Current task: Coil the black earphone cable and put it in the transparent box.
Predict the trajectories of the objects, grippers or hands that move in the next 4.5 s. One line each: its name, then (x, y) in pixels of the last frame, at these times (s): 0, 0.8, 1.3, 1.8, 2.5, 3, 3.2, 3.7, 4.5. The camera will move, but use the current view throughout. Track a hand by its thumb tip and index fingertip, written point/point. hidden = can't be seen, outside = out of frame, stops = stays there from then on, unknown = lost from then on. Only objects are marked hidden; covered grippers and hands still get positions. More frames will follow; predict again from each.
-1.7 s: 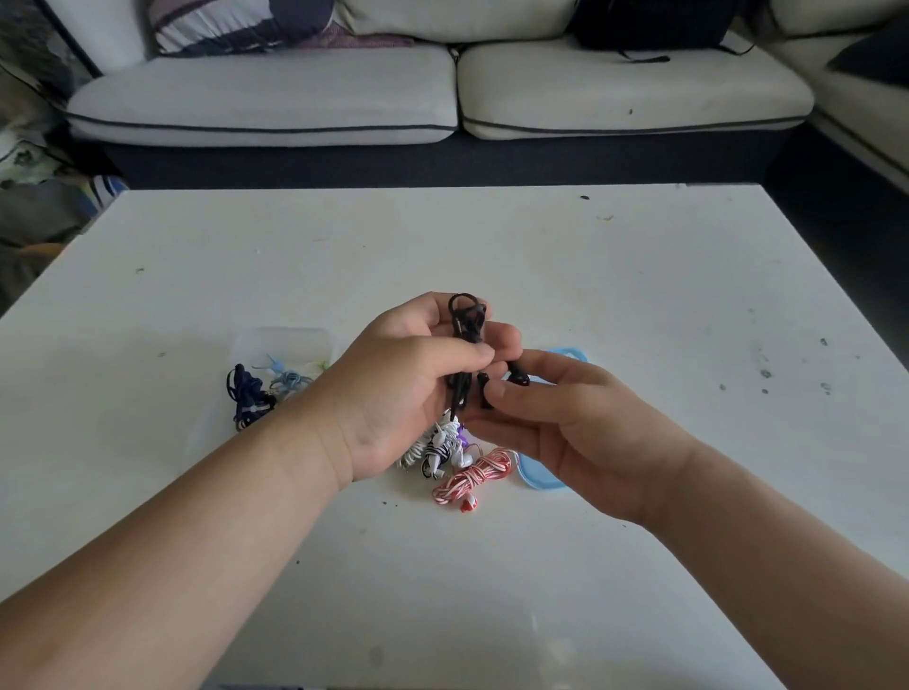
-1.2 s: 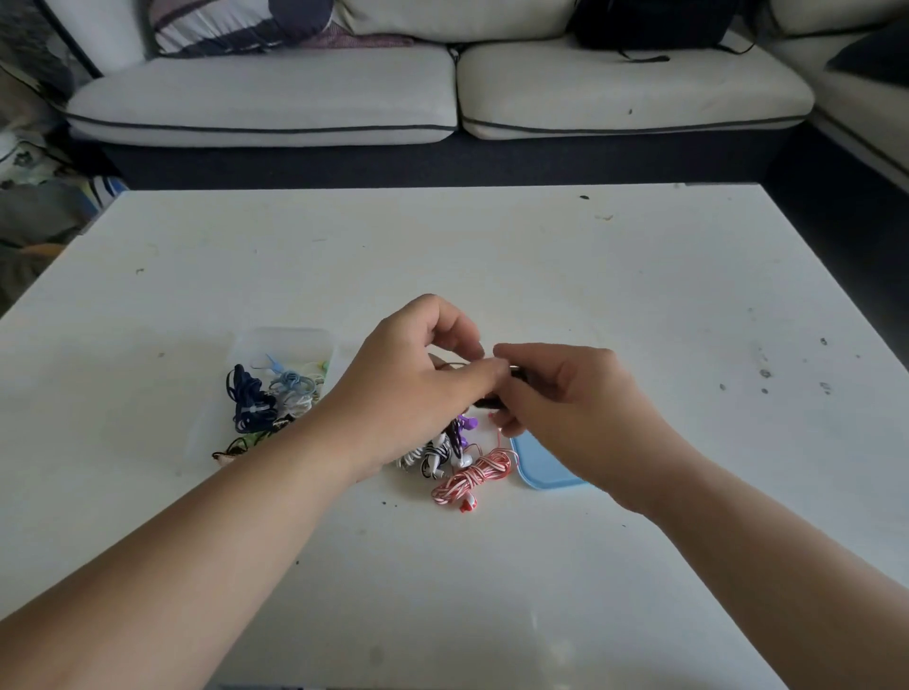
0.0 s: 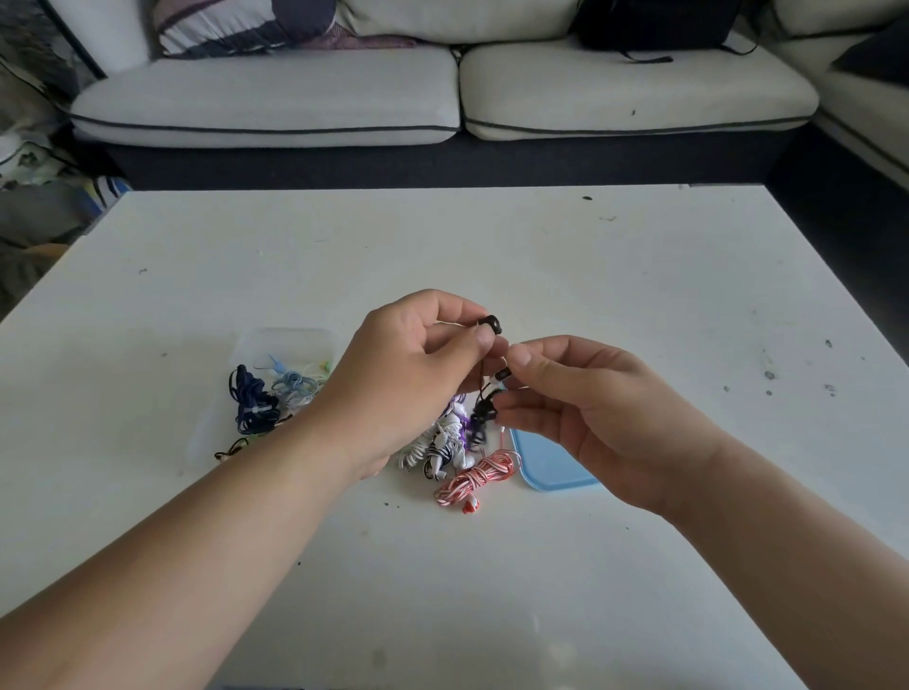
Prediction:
black earphones: (484, 405) (488, 422) (488, 432) (477, 420) (463, 422) (459, 420) (472, 415) stops
black ear tip: hidden hidden (577, 380) (573, 379) (511, 331) (506, 317) (505, 318) (507, 312) (510, 310)
left hand: (485, 333)/(489, 323) (507, 344)/(511, 322) (512, 352)/(524, 343) (497, 346)/(509, 335) (477, 327)/(496, 316) (483, 325)/(504, 316) (485, 325)/(505, 318) (490, 321)/(508, 312) (488, 317)/(514, 309)
right hand: (515, 363)/(504, 372) (515, 383)/(515, 379) (605, 370)/(605, 381) (599, 381)/(594, 394) (518, 347)/(509, 350) (513, 331)/(495, 336) (514, 329)/(500, 335) (515, 328)/(504, 331) (517, 324)/(513, 331)

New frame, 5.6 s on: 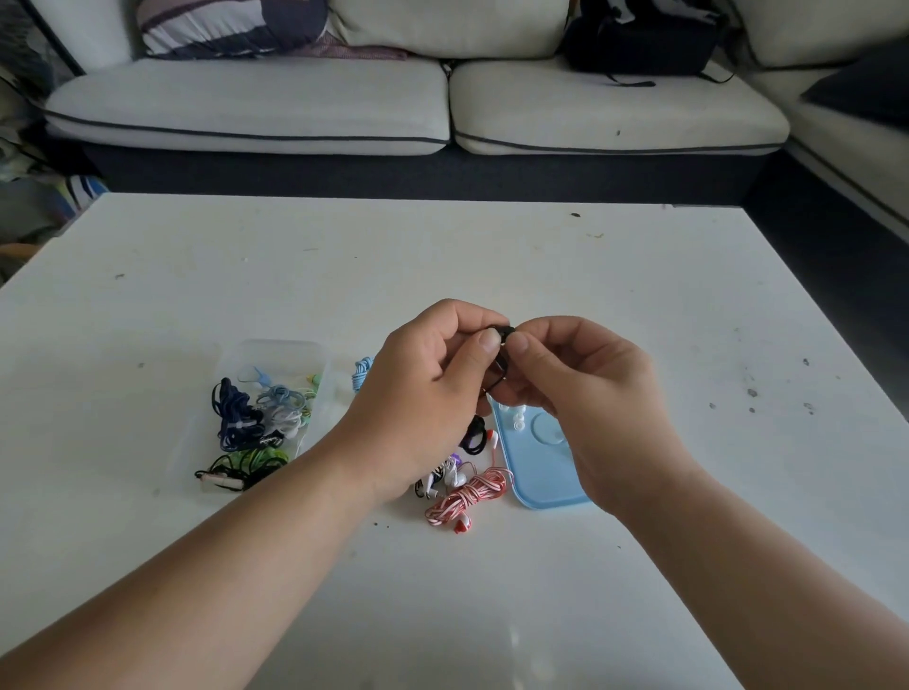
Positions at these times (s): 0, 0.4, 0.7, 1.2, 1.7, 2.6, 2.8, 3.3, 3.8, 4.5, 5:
black earphones: (474, 432) (471, 440) (465, 444) (458, 449) (458, 453) (453, 454) (450, 457) (465, 442) (471, 435) (435, 416) (484, 386)
black ear tip: (507, 331) (506, 338) (506, 340) (507, 349) (513, 351) (506, 355) (503, 363) (505, 348) (504, 331) hidden hidden
left hand: (485, 340)/(508, 336) (482, 341)/(510, 340) (480, 344)/(510, 344) (482, 348)/(513, 329) (487, 353)/(526, 339) (484, 355)/(522, 341) (488, 363)/(519, 351) (482, 351)/(515, 348) (481, 337)/(510, 325) (421, 289)/(425, 296) (484, 376)/(499, 384)
right hand: (516, 346)/(513, 352) (519, 347)/(511, 362) (520, 351)/(514, 350) (522, 353)/(496, 356) (521, 349)/(502, 370) (516, 370)/(504, 344) (515, 373)/(506, 364) (529, 338)/(503, 328) (520, 354)/(499, 355) (476, 442)/(467, 438) (515, 406)/(499, 380)

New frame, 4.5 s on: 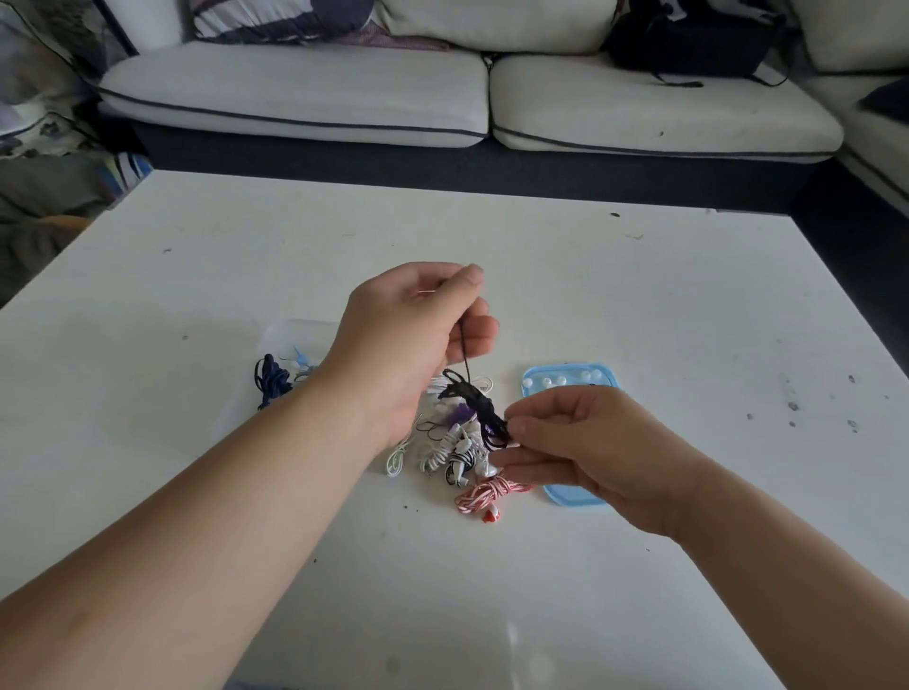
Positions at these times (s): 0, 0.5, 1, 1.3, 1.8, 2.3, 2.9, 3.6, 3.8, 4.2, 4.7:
black earphones: (476, 404) (527, 378) (540, 364) (539, 364) (539, 363) (493, 423) (494, 433) (500, 435) (504, 444) stops
black ear tip: hidden hidden hidden (604, 389) (583, 358) (560, 325) (552, 330) (564, 342) (560, 344) stops
left hand: (472, 277)/(475, 285) (528, 368)/(542, 377) (550, 364)/(560, 371) (554, 365)/(558, 370) (537, 361)/(555, 351) (526, 331)/(536, 313) (527, 331)/(541, 320) (535, 340)/(551, 335) (528, 343)/(547, 339) stops
right hand: (514, 433)/(504, 429) (557, 400)/(542, 373) (578, 367)/(570, 361) (639, 373)/(629, 375) (612, 390)/(604, 398) (566, 334)/(566, 318) (567, 347)/(549, 334) (576, 358)/(559, 345) (572, 359)/(555, 345) (573, 352)/(553, 343) (568, 357)/(552, 340)

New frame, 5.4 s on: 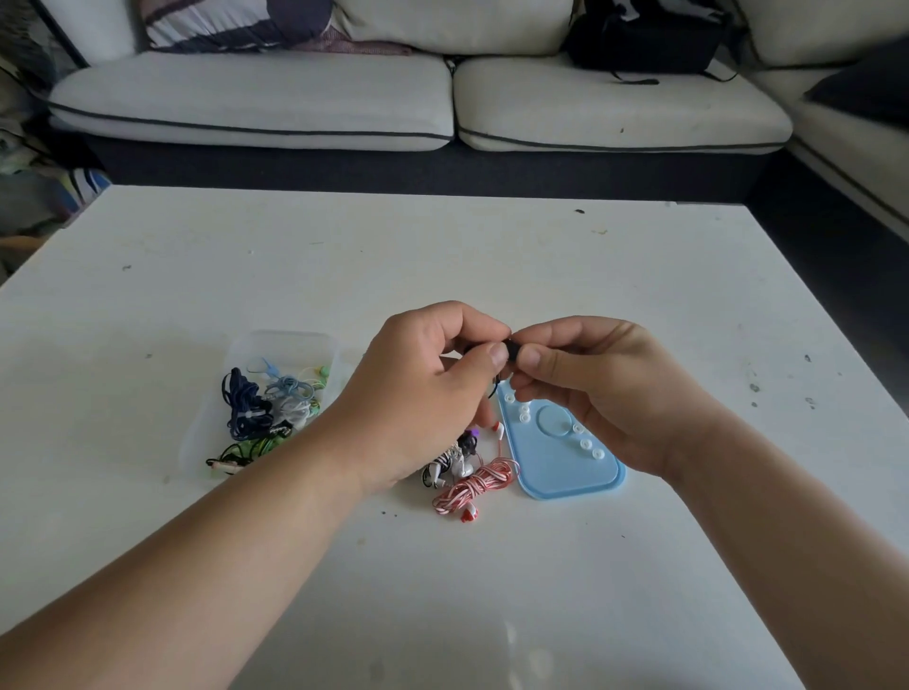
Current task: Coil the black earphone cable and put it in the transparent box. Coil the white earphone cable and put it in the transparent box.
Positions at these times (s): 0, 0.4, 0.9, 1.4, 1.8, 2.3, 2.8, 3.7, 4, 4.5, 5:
black earphones: (466, 442) (462, 440) (455, 442) (463, 430) (459, 429) (478, 349) (468, 349) (281, 423) (278, 415) stops
black ear tip: (514, 350) (510, 338) (511, 344) (513, 337) (505, 336) (502, 340) (491, 341) hidden hidden hidden hidden
left hand: (489, 350)/(506, 347) (492, 335)/(499, 324) (491, 345)/(507, 336) (495, 339)/(507, 321) (492, 341)/(501, 319) (504, 358)/(503, 316) (503, 357)/(497, 327) (292, 368)/(312, 340) (280, 384)/(294, 349) (303, 401)/(315, 393) (369, 430)/(378, 419)
right hand: (528, 365)/(514, 357) (523, 348)/(506, 335) (524, 356)/(507, 346) (534, 346)/(508, 342) (522, 341)/(507, 334) (520, 351)/(504, 340) (516, 354)/(490, 350) (358, 370)/(337, 369) (374, 363)/(354, 363) (428, 371)/(412, 374) (455, 413)/(446, 433)

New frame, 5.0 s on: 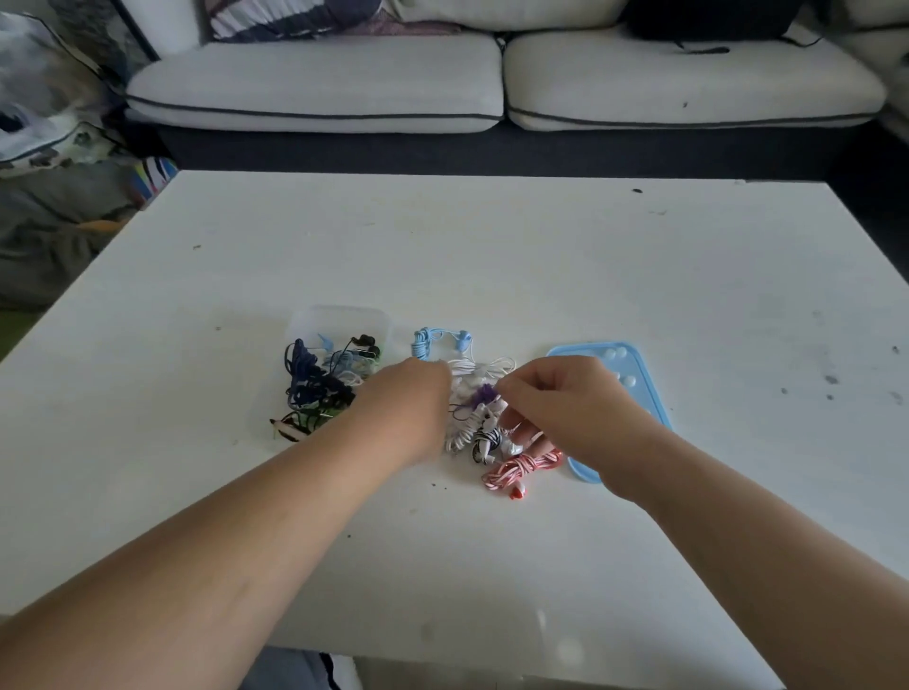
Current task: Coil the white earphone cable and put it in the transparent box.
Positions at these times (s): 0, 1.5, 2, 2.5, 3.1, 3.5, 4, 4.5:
white earphones: hidden (548, 408) (568, 405) (571, 408) (586, 411) (602, 438) (595, 434) (590, 412)
translucent white ear tip: (655, 439) (655, 439) (655, 439) (655, 439) (655, 439) (655, 439) (642, 398) (626, 345)
left hand: (423, 404)/(432, 394) (585, 341)/(596, 351) (594, 341)/(596, 317) (589, 357)/(578, 347) (602, 345)/(607, 338) (624, 375)/(627, 357) (619, 368)/(627, 356) (607, 346)/(616, 330)
right hand: (510, 390)/(501, 409) (612, 370)/(600, 359) (615, 373)/(597, 356) (613, 383)/(604, 373) (624, 378)/(619, 381) (682, 421)/(680, 433) (685, 446)/(675, 461) (639, 352)/(618, 354)

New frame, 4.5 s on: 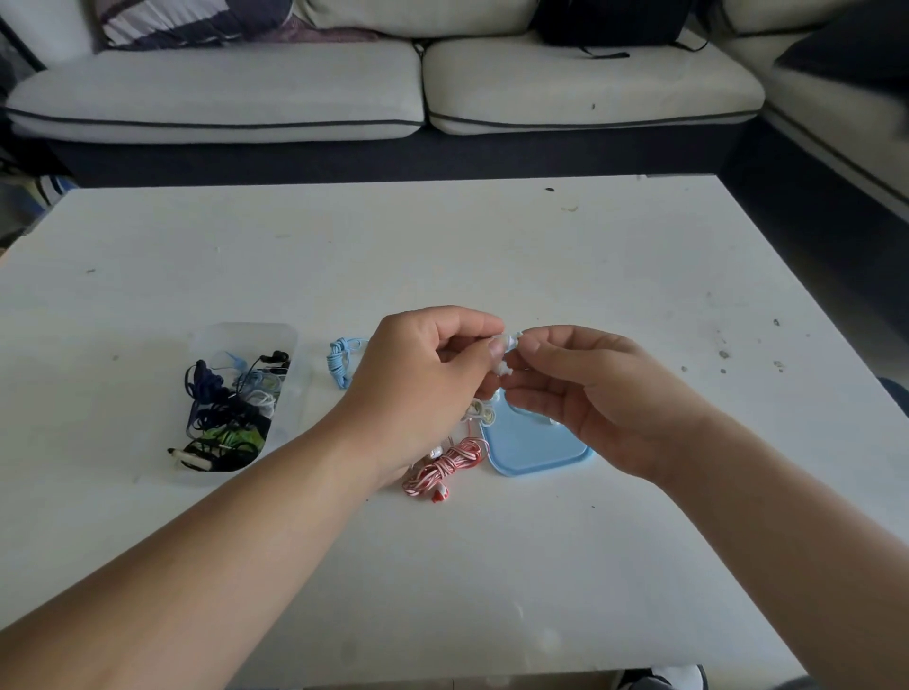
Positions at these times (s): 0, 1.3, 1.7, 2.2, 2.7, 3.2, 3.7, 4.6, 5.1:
white earphones: (480, 410) (478, 402) (490, 413) (485, 414) (480, 408) (485, 400) (484, 393) (478, 383) (473, 372)
translucent white ear tip: (516, 340) (503, 333) (518, 344) (513, 353) (505, 344) (509, 333) (510, 327) (493, 316) (477, 296)
translucent white ear tip: (556, 419) (556, 419) (556, 419) (553, 415) (537, 385) (516, 347) (516, 341) (500, 331) (486, 308)
left hand: (496, 343)/(503, 327) (485, 335)/(491, 328) (510, 345)/(510, 341) (499, 365)/(503, 346) (494, 364)/(495, 338) (497, 354)/(498, 324) (496, 350)/(497, 320) (490, 335)/(476, 308) (475, 316)/(460, 289)
right hand: (526, 347)/(510, 350) (524, 342)/(509, 349) (528, 348)/(519, 354) (575, 416)/(559, 425) (533, 385)/(537, 383) (527, 358)/(518, 346) (526, 358)/(519, 351) (520, 336)/(508, 344) (479, 392)/(452, 365)

